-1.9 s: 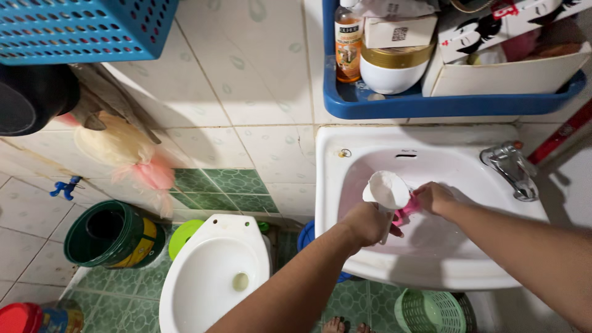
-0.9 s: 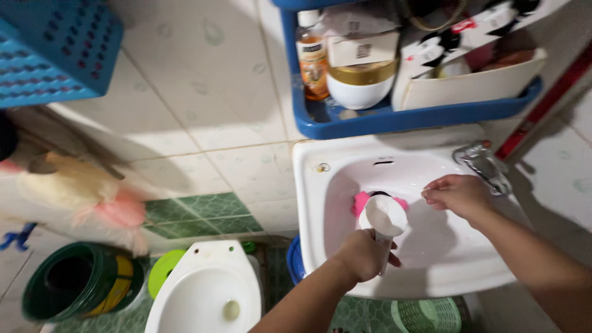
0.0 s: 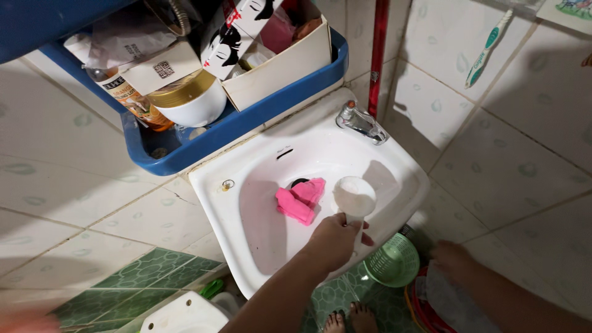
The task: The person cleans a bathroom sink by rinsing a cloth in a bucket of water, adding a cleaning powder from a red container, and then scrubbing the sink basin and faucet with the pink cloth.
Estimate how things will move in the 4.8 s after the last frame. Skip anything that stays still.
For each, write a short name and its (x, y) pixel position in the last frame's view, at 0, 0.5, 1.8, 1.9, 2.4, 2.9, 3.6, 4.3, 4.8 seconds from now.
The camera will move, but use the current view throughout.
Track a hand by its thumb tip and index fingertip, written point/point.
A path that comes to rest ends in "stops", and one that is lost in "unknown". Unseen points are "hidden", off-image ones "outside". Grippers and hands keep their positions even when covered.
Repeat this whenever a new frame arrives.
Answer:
white plastic measuring scoop: (353, 198) (283, 205) (269, 192) (271, 189) (239, 197) (223, 226) (198, 250) (199, 249) (186, 266)
pink cloth: (300, 200) (300, 200) (305, 209) (304, 210) (308, 203) (275, 235) (313, 220) (341, 187) (235, 257)
left hand: (358, 219)/(367, 226) (291, 220)/(301, 229) (265, 226)/(271, 217) (264, 224)/(270, 214) (250, 220)/(247, 222) (234, 249)/(237, 249) (213, 270)/(224, 272) (211, 270)/(225, 269) (199, 283)/(213, 284)
right hand: (430, 248)/(433, 248) (338, 203)/(334, 190) (313, 177)/(302, 195) (310, 177)/(299, 197) (308, 183)/(312, 191) (282, 229)/(293, 240) (307, 219)/(315, 220) (343, 202)/(331, 192) (257, 253)/(245, 243)

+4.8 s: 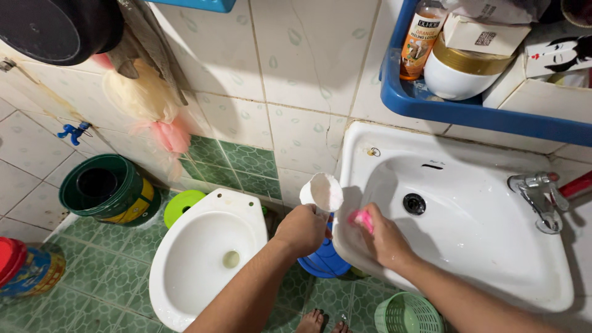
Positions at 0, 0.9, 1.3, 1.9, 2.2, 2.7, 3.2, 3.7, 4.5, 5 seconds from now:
white plastic measuring scoop: (322, 193) (322, 190) (324, 191) (340, 189) (340, 182) (336, 181) (337, 180) (332, 182) (336, 185) (338, 187)
pink cloth: (362, 220) (365, 166) (365, 189) (378, 204) (384, 191) (380, 149) (380, 148) (367, 153) (367, 166) (375, 160)
left hand: (324, 213)/(326, 223) (322, 213)/(328, 220) (327, 213)/(333, 222) (342, 209)/(347, 217) (341, 203)/(348, 212) (338, 199)/(346, 209) (338, 202)/(348, 210) (336, 204)/(344, 212) (337, 207)/(346, 216) (340, 207)/(348, 215)
right hand: (365, 232)/(363, 217) (352, 193)/(357, 164) (375, 184)/(369, 174) (388, 183)/(374, 185) (396, 176)/(389, 174) (386, 171)/(368, 149) (378, 172)/(368, 157) (343, 196)/(352, 155) (353, 205)/(355, 173) (353, 204)/(355, 169)

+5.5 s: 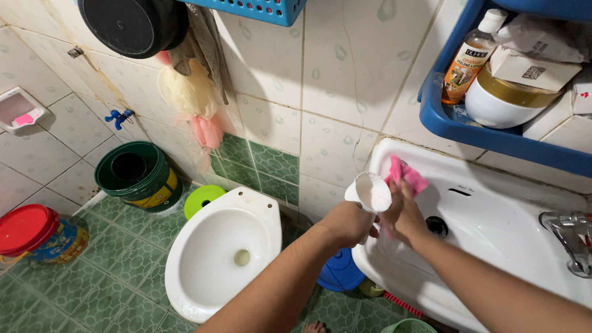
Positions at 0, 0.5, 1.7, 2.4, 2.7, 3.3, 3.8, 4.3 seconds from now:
white plastic measuring scoop: (369, 192) (372, 192) (490, 89) (484, 98) stops
pink cloth: (405, 176) (420, 154) (459, 181) (423, 273) (485, 297) (499, 305) (499, 283) (426, 283)
left hand: (371, 213)/(378, 225) (372, 213)/(379, 223) (487, 102)/(506, 115) (408, 219)/(401, 214) (402, 262)/(398, 241) (402, 259)/(396, 211) (386, 239)/(383, 202) (379, 236)/(383, 204)
right hand: (380, 205)/(396, 180) (414, 185)/(413, 163) (459, 192)/(465, 174) (434, 250)/(417, 260) (464, 279)/(463, 280) (474, 290)/(476, 286) (468, 279)/(471, 269) (425, 284)/(412, 273)

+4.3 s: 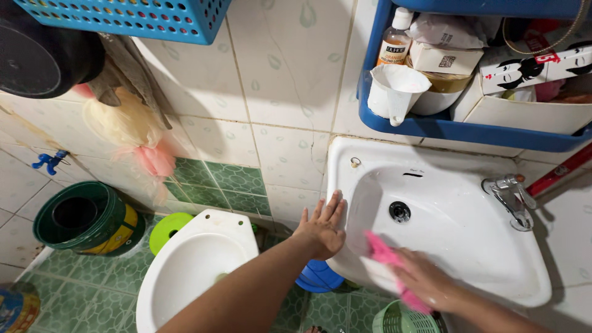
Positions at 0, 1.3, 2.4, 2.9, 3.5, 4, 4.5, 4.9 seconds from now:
pink cloth: (393, 265) (457, 256) (463, 258) (451, 235) (388, 207) (394, 228) (394, 252) (365, 189)
left hand: (341, 231)/(341, 199) (353, 237)/(349, 203) (377, 261)/(370, 242) (380, 259)/(366, 251) (379, 260)/(370, 244) (362, 233)/(372, 205) (350, 220)/(345, 176) (356, 231)/(334, 174)
right hand: (391, 267)/(380, 258) (442, 260)/(445, 261) (461, 267)/(461, 266) (446, 263)/(441, 250) (378, 229)/(375, 211) (387, 251)/(392, 255) (394, 250)/(394, 248) (364, 175)/(369, 172)

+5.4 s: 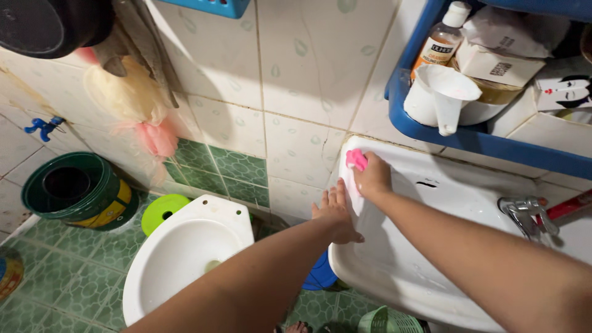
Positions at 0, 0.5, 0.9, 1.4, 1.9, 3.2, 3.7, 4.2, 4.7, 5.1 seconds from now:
pink cloth: (356, 160) (354, 169) (356, 162) (342, 180) (326, 198) (362, 245) (412, 263) (461, 272) (489, 285) (525, 297)
left hand: (364, 243)/(338, 179) (363, 239)/(341, 183) (362, 238)/(343, 181) (325, 205)/(326, 208) (329, 199)/(334, 204) (346, 205)/(338, 209) (387, 256)/(385, 235) (386, 259)/(376, 245) (394, 261)/(377, 247) (454, 301)/(437, 280)
right hand: (352, 168)/(360, 162) (352, 189)/(353, 169) (362, 182)/(357, 158) (335, 218)/(333, 211) (336, 205)/(335, 199) (366, 275)/(359, 262) (402, 263)/(401, 255) (442, 278)/(438, 265) (498, 299)/(497, 285) (532, 326)/(541, 303)

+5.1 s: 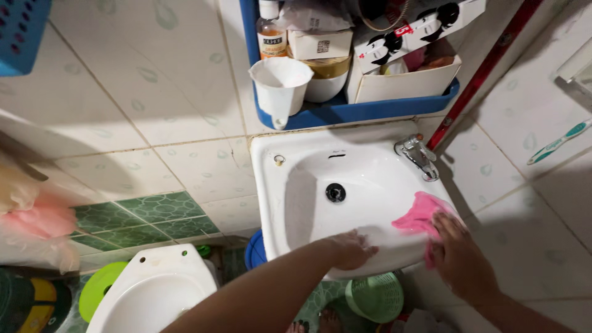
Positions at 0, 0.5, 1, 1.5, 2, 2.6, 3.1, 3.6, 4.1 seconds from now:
pink cloth: (423, 218) (420, 192) (405, 172) (443, 183) (424, 184) (426, 179) (420, 185) (427, 159) (417, 157)
chrome sink faucet: (417, 155) (417, 155) (417, 155) (417, 155) (412, 152) (412, 149) (415, 147) (409, 145) (408, 149)
left hand: (376, 248)/(363, 235) (387, 247)/(379, 235) (383, 245)/(374, 234) (416, 191)/(408, 196) (409, 170)/(409, 176) (408, 170)/(406, 173) (404, 182)/(403, 175) (409, 150)/(403, 164) (401, 160)/(400, 147)
right hand: (433, 239)/(434, 217) (431, 215)/(435, 188) (415, 188)/(420, 166) (473, 181)/(471, 171) (423, 168)/(418, 167) (422, 167)/(411, 161) (420, 180)/(406, 173) (440, 141)/(432, 138) (420, 151)/(416, 147)

